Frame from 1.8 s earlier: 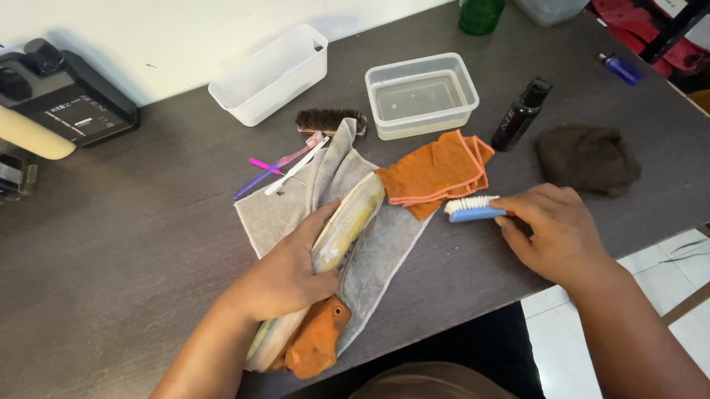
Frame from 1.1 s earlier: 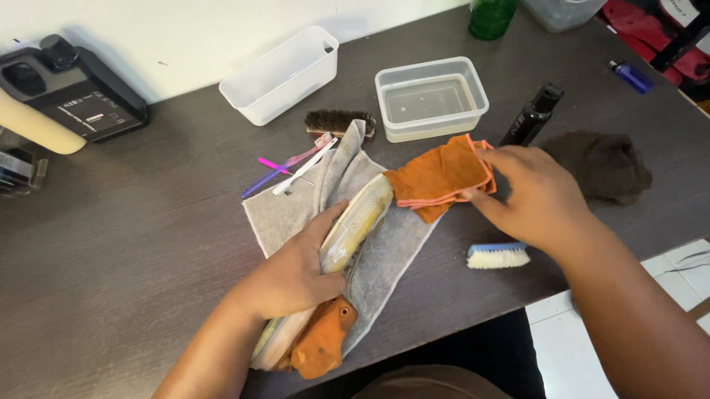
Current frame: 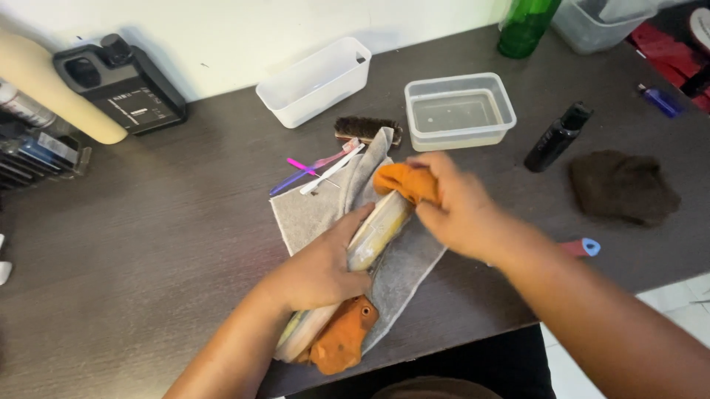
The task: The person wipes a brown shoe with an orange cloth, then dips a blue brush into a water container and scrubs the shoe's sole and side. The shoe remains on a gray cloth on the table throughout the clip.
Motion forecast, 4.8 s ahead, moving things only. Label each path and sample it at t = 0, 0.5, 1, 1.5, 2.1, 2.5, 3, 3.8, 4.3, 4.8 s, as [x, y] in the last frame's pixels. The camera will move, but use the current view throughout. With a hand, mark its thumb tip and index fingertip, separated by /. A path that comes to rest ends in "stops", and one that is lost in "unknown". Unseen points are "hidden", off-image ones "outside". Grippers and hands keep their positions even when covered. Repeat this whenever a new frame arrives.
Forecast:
orange cloth: [408, 184] [400, 195] [377, 233] [383, 221] [391, 200] [368, 210] [365, 227] [422, 190] [436, 194] [407, 192]
left hand: [363, 281]/[369, 203] [372, 281]/[373, 200] [363, 279]/[369, 202] [364, 277]/[369, 202] [362, 277]/[371, 204] [356, 278]/[376, 231] [359, 279]/[372, 221] [363, 283]/[372, 209] [357, 282]/[368, 209] [358, 278]/[366, 208]
right hand: [425, 207]/[423, 169] [398, 238]/[374, 201] [377, 280]/[361, 239] [379, 223]/[383, 219] [398, 204]/[398, 185] [365, 247]/[347, 215] [374, 264]/[351, 247] [442, 182]/[439, 154] [469, 172]/[450, 162] [387, 197]/[401, 171]

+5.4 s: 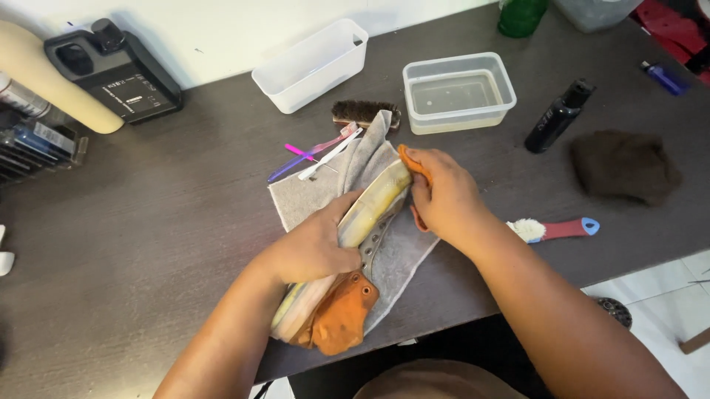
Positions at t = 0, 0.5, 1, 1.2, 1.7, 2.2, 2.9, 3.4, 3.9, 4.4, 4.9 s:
brown high-top shoe: [338, 259] [338, 260] [339, 260] [340, 262] [337, 262] [336, 260] [339, 257] [338, 258] [339, 256] [331, 216] [350, 213]
orange cloth: [415, 177] [376, 194] [420, 160] [390, 184] [407, 186] [355, 215] [463, 147] [459, 161] [476, 167] stops
blue scrub brush with red handle: [541, 231] [541, 231] [541, 231] [541, 231] [541, 231] [541, 231] [541, 231] [541, 231] [538, 231] [533, 228] [529, 223]
left hand: [357, 260]/[364, 192] [358, 255]/[369, 184] [357, 257]/[363, 189] [362, 258]/[368, 185] [355, 261]/[366, 191] [355, 259]/[367, 189] [353, 261]/[365, 190] [351, 263]/[363, 193] [350, 251]/[367, 209] [312, 199]/[328, 189] [355, 194]/[364, 197]
right hand: [418, 177]/[408, 154] [386, 223]/[357, 206] [421, 174]/[414, 136] [399, 209]/[375, 179] [409, 207]/[399, 169] [369, 242]/[339, 219] [472, 166]/[457, 124] [467, 180]/[461, 142] [545, 249]/[533, 211] [540, 245]/[526, 217] [535, 238]/[534, 219]

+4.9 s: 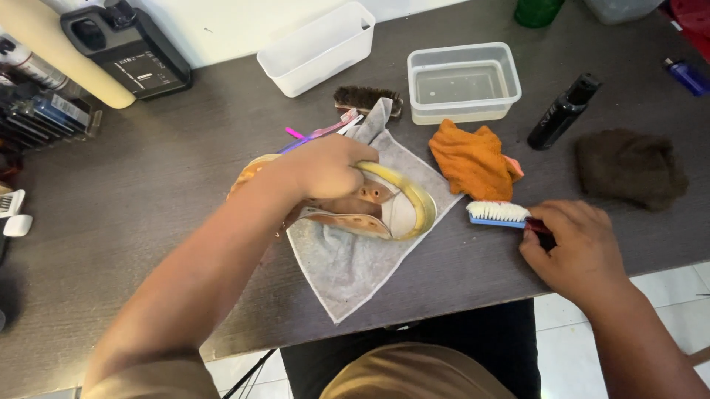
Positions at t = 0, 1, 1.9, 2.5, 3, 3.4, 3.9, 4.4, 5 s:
brown high-top shoe: [338, 197] [338, 185] [340, 183] [337, 185] [329, 182] stops
blue scrub brush with red handle: [521, 219] [524, 222] [544, 237] [471, 250] [490, 277] [499, 167] [459, 75] [460, 69] [479, 65]
left hand: [344, 179]/[353, 183] [434, 233]/[417, 162] [414, 233]/[445, 191] [405, 240]/[408, 174] [393, 237]/[410, 187] [396, 234]/[408, 186] [395, 237]/[401, 180] stops
right hand: [528, 236]/[529, 217] [536, 230]/[528, 222] [560, 224]/[560, 235] [464, 223]/[449, 200] [484, 250]/[466, 238] [509, 143]/[528, 179] [462, 81]/[477, 79] [469, 76]/[477, 69] [498, 90]/[502, 59]

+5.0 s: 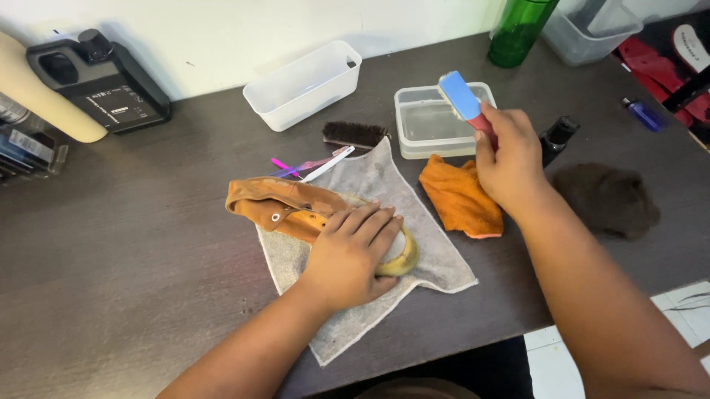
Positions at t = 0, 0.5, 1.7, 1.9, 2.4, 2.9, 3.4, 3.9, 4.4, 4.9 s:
blue scrub brush with red handle: [472, 113] [476, 117] [473, 129] [473, 130] [476, 128] [472, 130] [481, 124] [477, 126] [478, 126] [483, 123]
right hand: [484, 132]/[487, 104] [483, 140]/[486, 113] [476, 148]/[483, 122] [477, 148]/[483, 122] [478, 145]/[485, 119] [476, 149]/[483, 123] [482, 144]/[494, 115] [480, 145]/[489, 117] [482, 145]/[487, 119] [488, 141]/[496, 115]

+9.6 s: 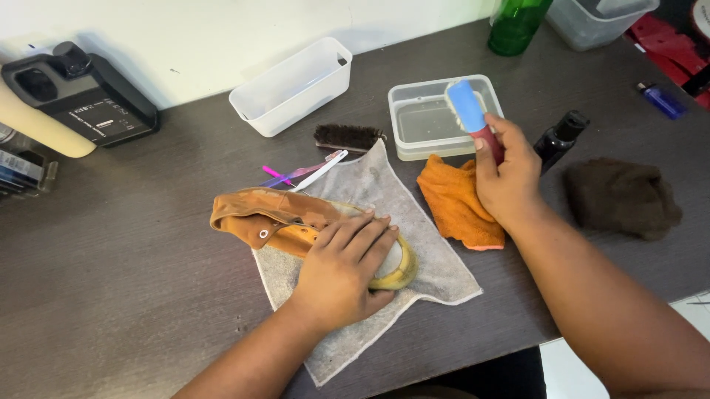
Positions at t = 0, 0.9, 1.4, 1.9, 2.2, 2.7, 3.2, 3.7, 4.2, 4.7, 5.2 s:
blue scrub brush with red handle: [477, 125] [474, 126] [478, 124] [476, 126] [464, 159] [426, 250] [422, 241] [404, 277] [424, 242] [414, 254] [404, 283]
left hand: [388, 280]/[398, 227] [392, 289]/[395, 230] [392, 288]/[395, 232] [386, 282]/[400, 231] [390, 285]/[401, 230] [394, 272]/[395, 228] [390, 270]/[398, 228] [386, 271]/[400, 238] [393, 276]/[404, 236] [391, 269]/[401, 236] [382, 264]/[396, 236]
right hand: [481, 139]/[487, 116] [482, 142]/[487, 117] [484, 142]/[490, 117] [483, 141]/[487, 116] [474, 158]/[476, 150] [421, 217]/[452, 231] [413, 210]/[443, 216] [395, 246]/[414, 249] [419, 209]/[436, 219] [412, 219]/[428, 229] [393, 249]/[413, 257]

